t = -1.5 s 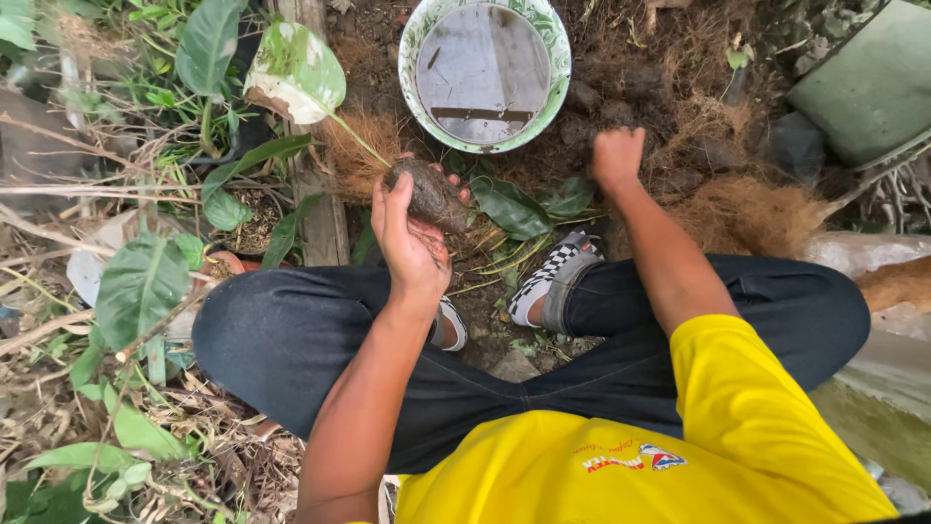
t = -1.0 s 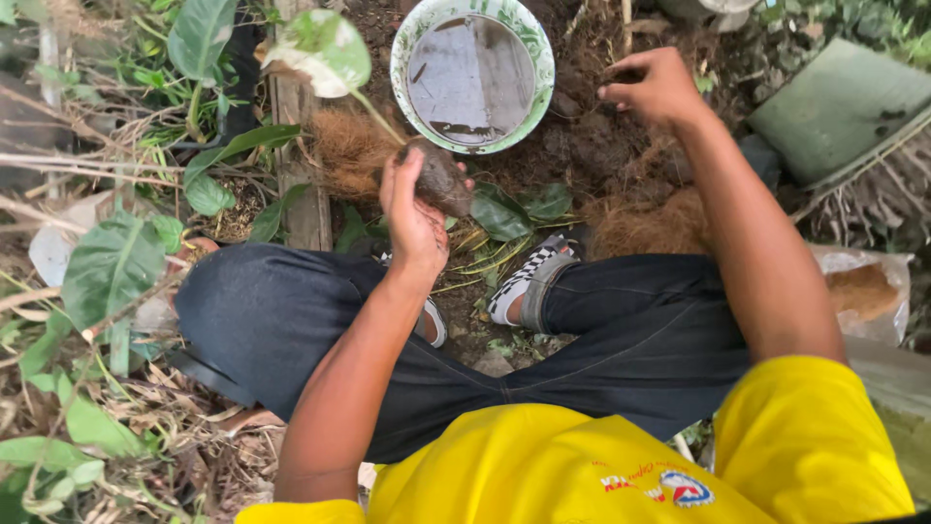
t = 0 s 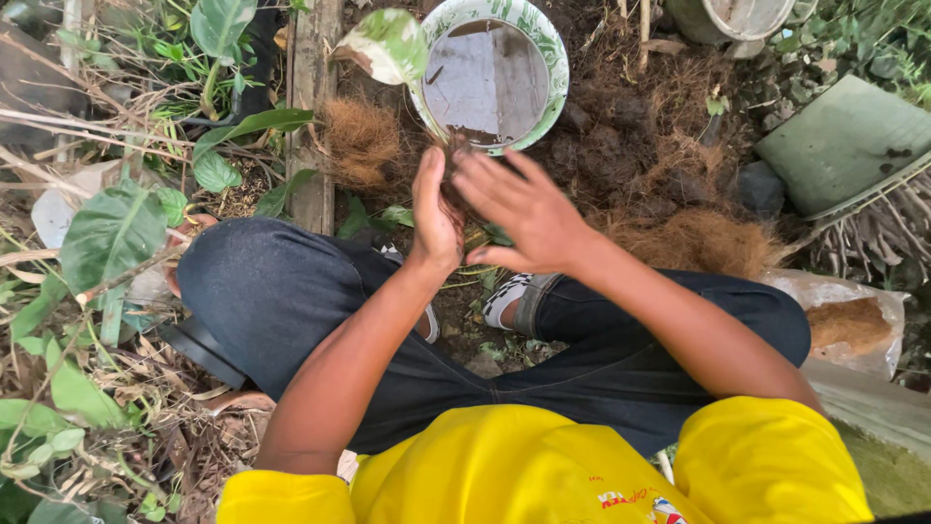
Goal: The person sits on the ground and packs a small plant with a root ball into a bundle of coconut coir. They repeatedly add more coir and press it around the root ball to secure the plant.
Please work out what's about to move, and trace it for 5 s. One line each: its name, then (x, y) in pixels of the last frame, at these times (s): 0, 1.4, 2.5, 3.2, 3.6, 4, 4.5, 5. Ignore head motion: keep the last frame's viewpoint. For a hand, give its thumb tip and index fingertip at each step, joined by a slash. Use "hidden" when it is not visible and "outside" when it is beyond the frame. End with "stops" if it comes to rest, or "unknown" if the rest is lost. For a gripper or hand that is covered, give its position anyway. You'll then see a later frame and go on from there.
small variegated plant with muddy root ball: (455, 169) (447, 169) (446, 168) (452, 166) (470, 167) (443, 167) (475, 164) (440, 175)
left hand: (429, 155)/(455, 144) (407, 152)/(438, 139) (394, 152)/(429, 126) (407, 152)/(442, 130) (443, 155)/(456, 128) (473, 168)/(458, 151) (447, 158)/(454, 125) (469, 159)/(457, 155)
right hand: (472, 257)/(465, 169) (467, 260)/(458, 173) (472, 244)/(457, 159) (475, 200)/(481, 144) (487, 185)/(486, 144) (509, 170)/(512, 137) (478, 199)/(479, 138) (493, 201)/(500, 154)

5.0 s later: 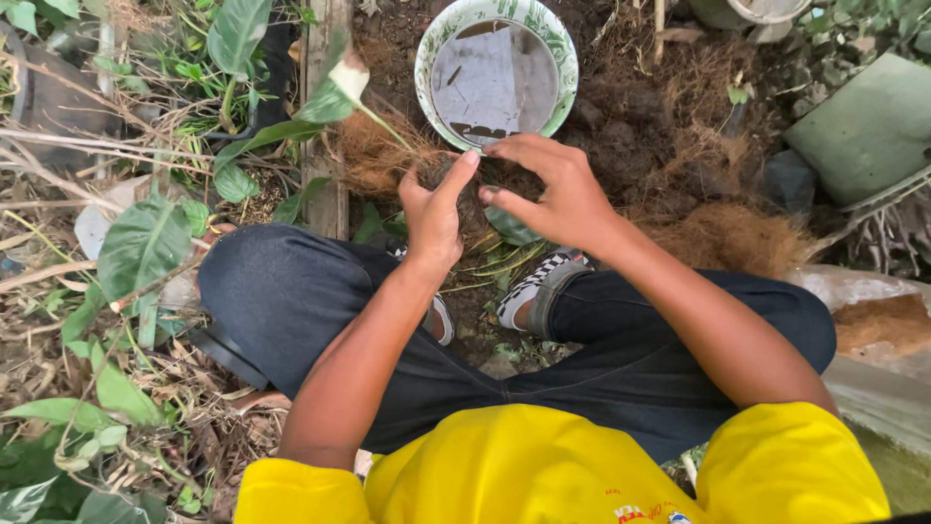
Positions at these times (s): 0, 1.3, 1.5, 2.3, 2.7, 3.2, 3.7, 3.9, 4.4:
left hand: (468, 158)/(457, 154) (418, 165)/(420, 138) (415, 158)/(422, 131) (427, 171)/(418, 144) (427, 166)/(415, 141) (422, 159)/(406, 137) (426, 157)/(407, 131) (424, 157)/(417, 135) (415, 156)/(447, 141)

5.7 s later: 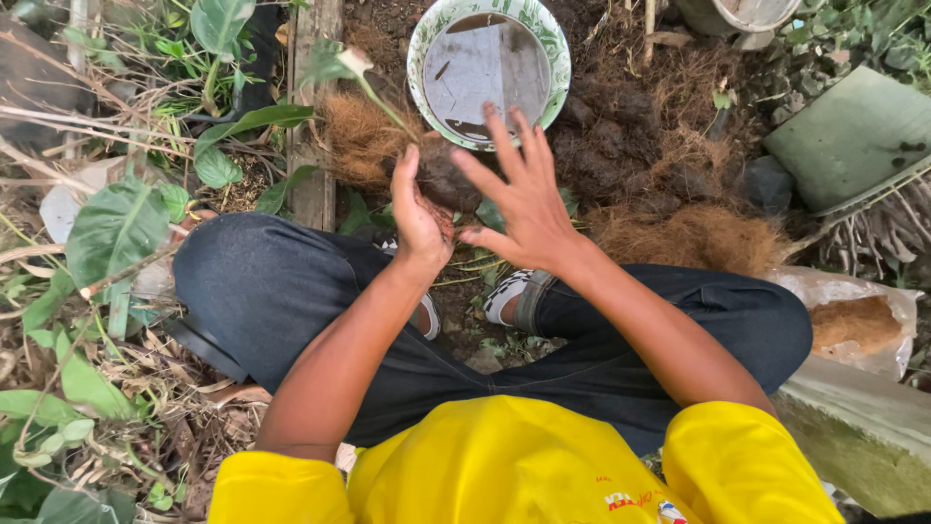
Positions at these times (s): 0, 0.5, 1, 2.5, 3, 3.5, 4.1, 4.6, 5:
left hand: (404, 152)/(434, 138) (418, 154)/(443, 139) (407, 153)/(436, 137) (430, 158)/(448, 146) (429, 152)/(446, 141) stops
right hand: (460, 234)/(451, 152) (453, 252)/(440, 174) (463, 243)/(450, 156) (511, 186)/(473, 131) (576, 108)/(570, 63) (636, 79)/(671, 37) (600, 148)/(612, 133) (608, 165)/(614, 150) (611, 160)/(611, 149)

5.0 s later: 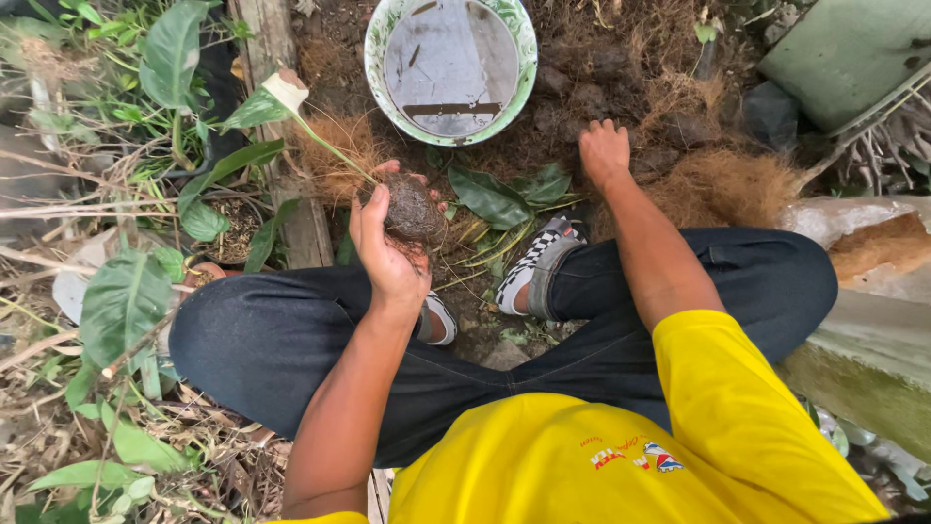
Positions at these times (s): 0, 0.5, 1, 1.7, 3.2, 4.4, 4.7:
small variegated plant with muddy root ball: (407, 210) (411, 210) (415, 210) (407, 213) (413, 212) (402, 220) (362, 233)
left hand: (376, 190)/(391, 165) (380, 190)/(392, 165) (380, 190)/(396, 168) (363, 192)/(383, 174) (370, 195)/(390, 172) (351, 203)/(385, 174) (290, 238)/(341, 187)
right hand: (582, 141)/(580, 129) (575, 143)/(577, 142) (557, 86)/(565, 70) (407, 206)/(405, 176) (416, 199)/(411, 101) (510, 62)/(493, 31) (579, 53)/(598, 30)

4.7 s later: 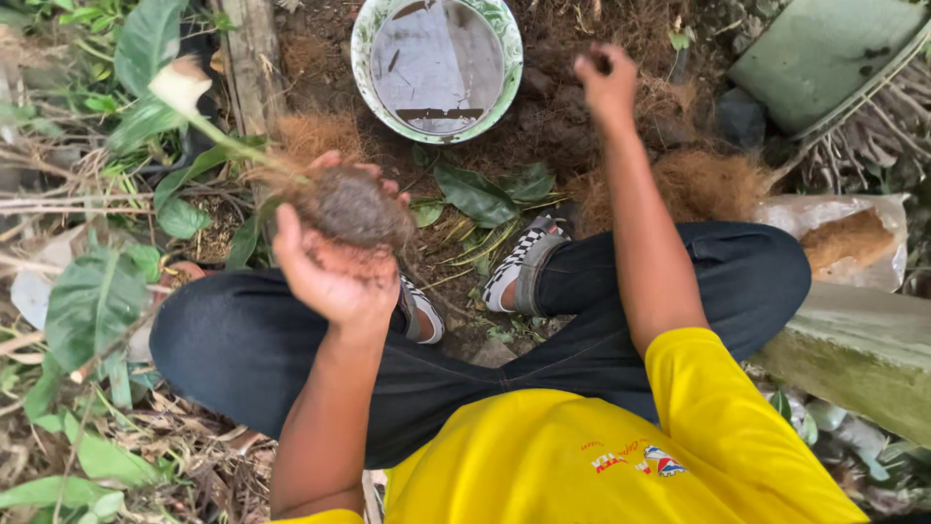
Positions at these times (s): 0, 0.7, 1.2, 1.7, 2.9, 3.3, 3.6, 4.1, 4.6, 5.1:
small variegated plant with muddy root ball: (354, 207) (322, 237) (323, 238) (364, 219) (459, 186) stops
left hand: (280, 209)/(332, 159) (218, 264)/(295, 203) (221, 264)/(301, 206) (280, 239)/(345, 174) (417, 163)/(436, 145) (413, 163)/(439, 146) (410, 164)/(438, 143) (408, 163)/(435, 141) (414, 167)/(435, 140) (410, 160)/(431, 161)
right hand: (565, 39)/(583, 18) (536, 75)/(544, 50) (533, 70)/(541, 48) (551, 55)/(559, 36) (464, 242)/(441, 161) (463, 248)/(435, 154) (462, 247)/(436, 150) (464, 245)/(442, 140) (471, 233)/(452, 123) (466, 262)/(432, 166)

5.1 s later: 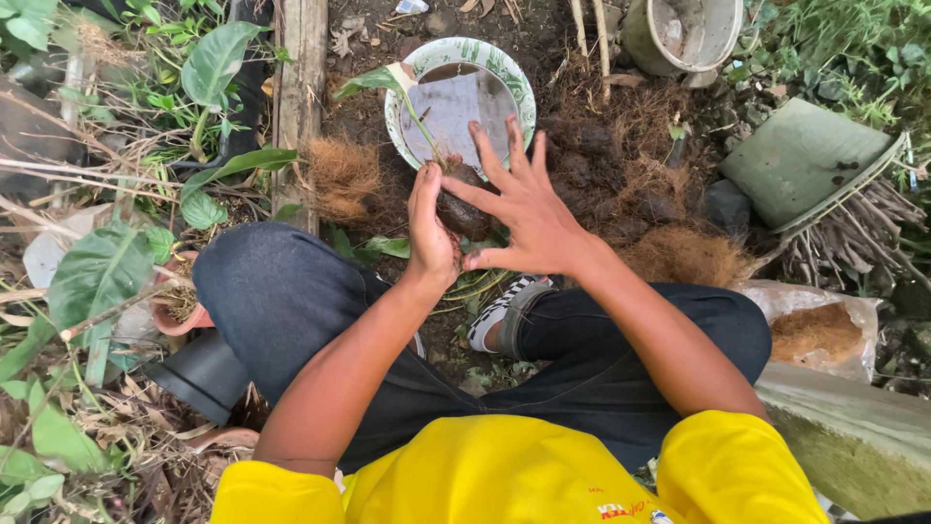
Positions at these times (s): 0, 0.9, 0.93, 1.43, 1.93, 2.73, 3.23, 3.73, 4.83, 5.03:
small variegated plant with muddy root ball: (463, 199) (458, 189) (461, 189) (476, 176) (496, 162) (615, 82) (602, 116) hidden (440, 186) (437, 188)
left hand: (428, 168)/(447, 172) (423, 168)/(439, 155) (424, 168)/(443, 156) (415, 166)/(439, 137) (400, 159)/(441, 136) (518, 240)/(497, 209) (477, 272)/(504, 240) (498, 195)/(489, 159) (436, 158)/(435, 151) (431, 158)/(431, 153)
right hand: (465, 264)/(447, 175) (462, 222)/(481, 135) (461, 220)/(481, 143) (495, 180)/(494, 147) (526, 158)/(511, 137) (644, 101)/(614, 74) (656, 96)/(644, 102) unknown

